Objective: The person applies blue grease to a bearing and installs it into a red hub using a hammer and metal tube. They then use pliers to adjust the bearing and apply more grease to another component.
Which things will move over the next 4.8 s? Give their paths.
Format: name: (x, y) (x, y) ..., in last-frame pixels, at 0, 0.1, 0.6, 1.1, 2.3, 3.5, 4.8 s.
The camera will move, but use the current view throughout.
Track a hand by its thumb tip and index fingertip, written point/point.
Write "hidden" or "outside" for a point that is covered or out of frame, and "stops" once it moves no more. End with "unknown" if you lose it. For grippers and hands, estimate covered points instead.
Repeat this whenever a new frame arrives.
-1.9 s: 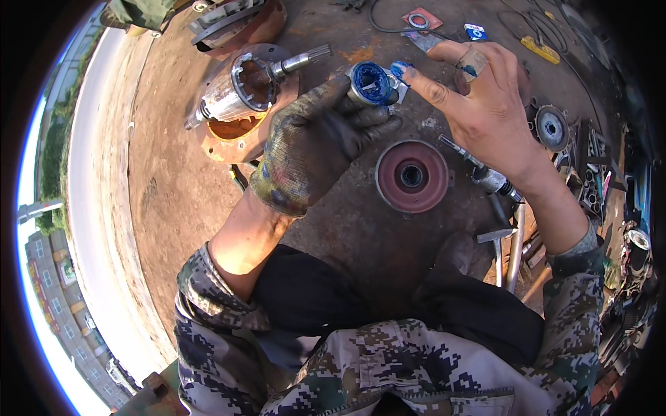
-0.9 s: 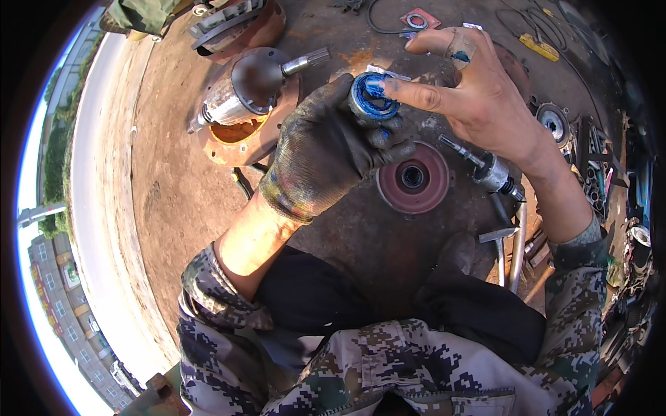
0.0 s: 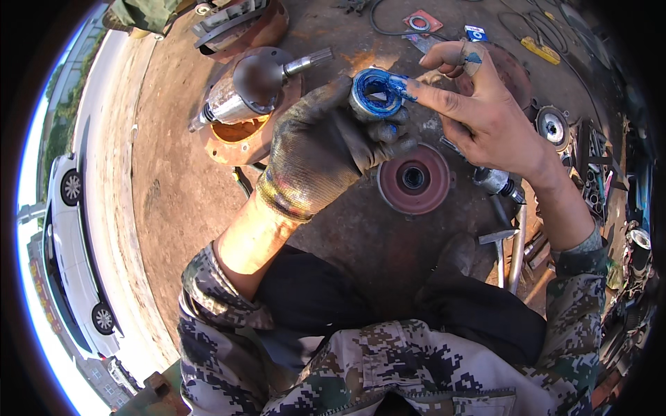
bearing packed with blue grease: (376, 94) (376, 91) (378, 89) (362, 82) (378, 86) (402, 179) (402, 185)
left hand: (326, 77)/(376, 70) (327, 78)/(376, 66) (323, 83)/(368, 65) (311, 85)/(351, 55) (331, 78)/(374, 66) (398, 190)/(402, 162) (392, 184)/(397, 177)
right hand: (454, 105)/(400, 92) (457, 110)/(408, 90) (449, 104)/(392, 95) (459, 104)/(414, 88) (439, 103)/(397, 89) (479, 157)/(471, 139) (460, 159)/(449, 137)

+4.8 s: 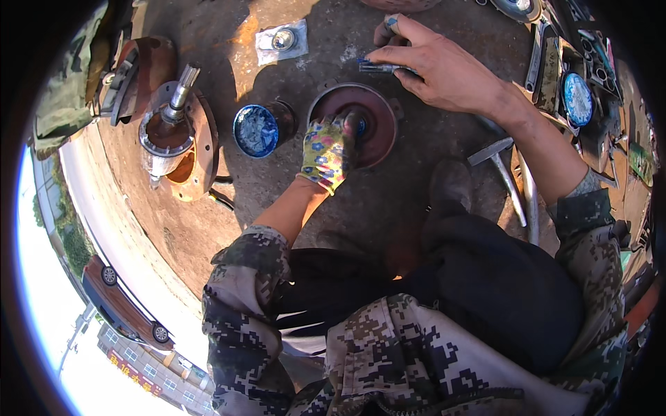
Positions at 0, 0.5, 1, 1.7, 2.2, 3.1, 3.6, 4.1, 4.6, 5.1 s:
bearing packed with blue grease: (360, 125) (358, 124) (356, 125) (371, 117) stops
left hand: (349, 129)/(355, 117) (350, 133)/(351, 112) (358, 128)/(350, 107) (317, 184)/(313, 163) (356, 187)/(354, 174) (342, 184)/(332, 163) (331, 165)/(317, 146) (314, 160)/(301, 142) (307, 152)/(290, 126) (308, 102)/(305, 80)
right hand: (399, 71)/(369, 54) (399, 73)/(370, 56) (407, 74)/(377, 55) (415, 126)/(383, 113) (419, 135)/(388, 119) (386, 146)/(345, 121) (373, 134)/(352, 87) (379, 149)/(346, 98) (368, 121)/(315, 119) (418, 153)/(407, 128)

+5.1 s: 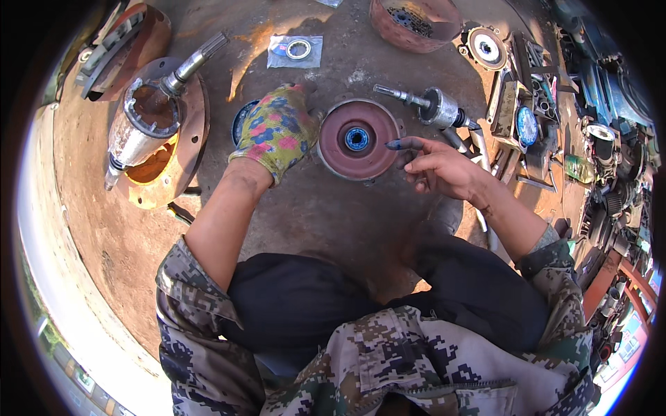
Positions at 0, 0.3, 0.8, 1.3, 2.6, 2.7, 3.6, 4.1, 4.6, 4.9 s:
tubular steel socket: hidden hidden hidden hidden hidden hidden (551, 98) (502, 143) (465, 186) (422, 193)
left hand: (314, 112)/(307, 92) (333, 112)/(323, 87) (340, 103)/(335, 79) (376, 98)/(385, 83) (411, 152)/(419, 137) (410, 154)/(418, 139) (446, 172)/(454, 155) (497, 155)/(500, 123) (458, 205)/(451, 183) (433, 195)/(424, 187)
right hand: (406, 167)/(391, 148) (363, 167)/(357, 141) (436, 167)/(433, 133) (485, 174)/(503, 165) (538, 88)/(552, 81) (538, 86)/(551, 78) (552, 107)/(567, 96) (512, 154)/(512, 119) (470, 184)/(464, 148) (477, 181)/(480, 162)

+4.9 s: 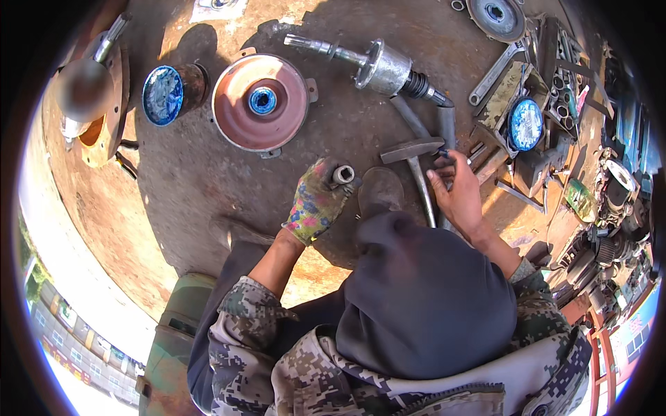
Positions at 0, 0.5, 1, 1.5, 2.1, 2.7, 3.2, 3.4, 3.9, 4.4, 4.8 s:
tubular steel socket: (341, 177) (349, 161) (265, 156) (293, 151) (256, 106) (263, 101) (264, 101) (266, 102) (235, 107) (252, 106) (252, 103)
steel-handled hammer: (419, 177) (419, 172) (432, 161) (426, 170) (331, 77) (299, 87) (265, 95) (268, 98) (291, 79) (282, 96) (277, 97)
left hand: (355, 181)/(345, 170) (365, 170)/(354, 159) (290, 177)/(296, 162) (306, 176)/(315, 163) (266, 114)/(263, 98) (268, 106)/(267, 93) (269, 107)/(266, 92) (271, 106)/(268, 91) (246, 113)/(250, 95) (249, 115)/(255, 94) (249, 114)/(260, 93)
right hand: (428, 175)/(442, 152) (423, 194)/(443, 163) (435, 181)/(444, 137) (440, 187)/(440, 149) (355, 106)/(370, 61) (324, 107)/(342, 65) (289, 112)/(299, 80) (288, 111)/(297, 80) (309, 93)/(322, 65) (297, 109)/(309, 79) (293, 109)/(304, 80)

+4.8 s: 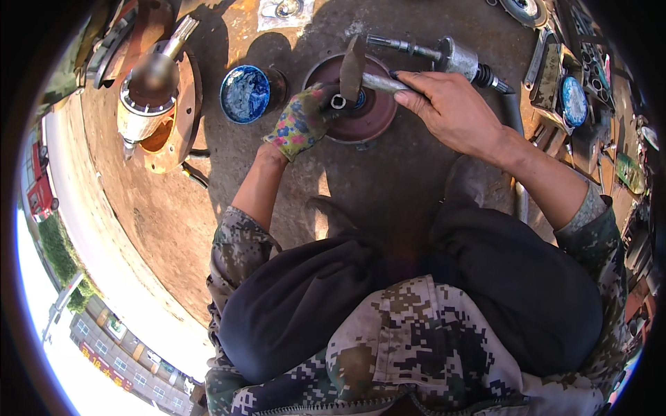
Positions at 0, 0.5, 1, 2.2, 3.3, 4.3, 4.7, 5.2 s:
tubular steel socket: (339, 102) (346, 103) (346, 102) (353, 106) (345, 101) (354, 92) (347, 92) (345, 114)
steel-handled hammer: (383, 83) (379, 91) (381, 92) (382, 118) (411, 81) (382, 78) (376, 66) (406, 78)
left hand: (337, 112)/(345, 92) (338, 110)/(345, 93) (338, 108)/(343, 95) (349, 115)/(354, 97) (351, 103)/(346, 88) (358, 98)/(347, 87) (352, 99)/(346, 87) (348, 108)/(350, 99)
right hand: (397, 95)/(396, 74) (393, 103)/(394, 81) (396, 106)/(395, 81) (403, 137)/(394, 108) (423, 92)/(425, 75) (397, 96)/(392, 71) (392, 82)/(390, 54) (418, 90)/(419, 72)

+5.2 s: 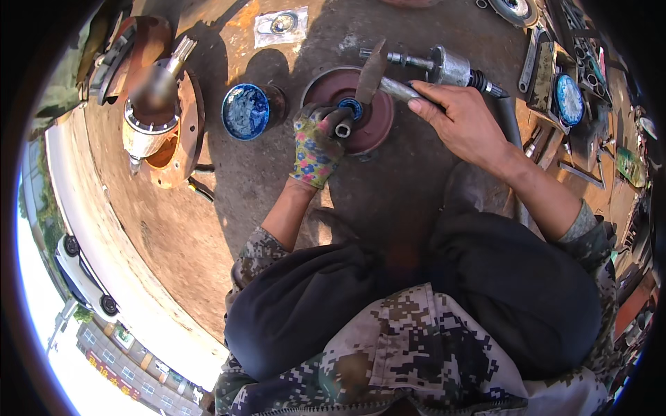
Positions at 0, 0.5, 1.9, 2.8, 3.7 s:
tubular steel socket: (343, 128) (347, 117) (354, 101) (338, 113) (345, 123)
steel-handled hammer: (400, 90) (380, 103) (389, 85) (397, 60) (403, 83)
right hand: (411, 102)/(412, 84) (395, 121)/(390, 95) (400, 102)/(398, 76) (406, 83)/(406, 54) (416, 98)/(416, 77)

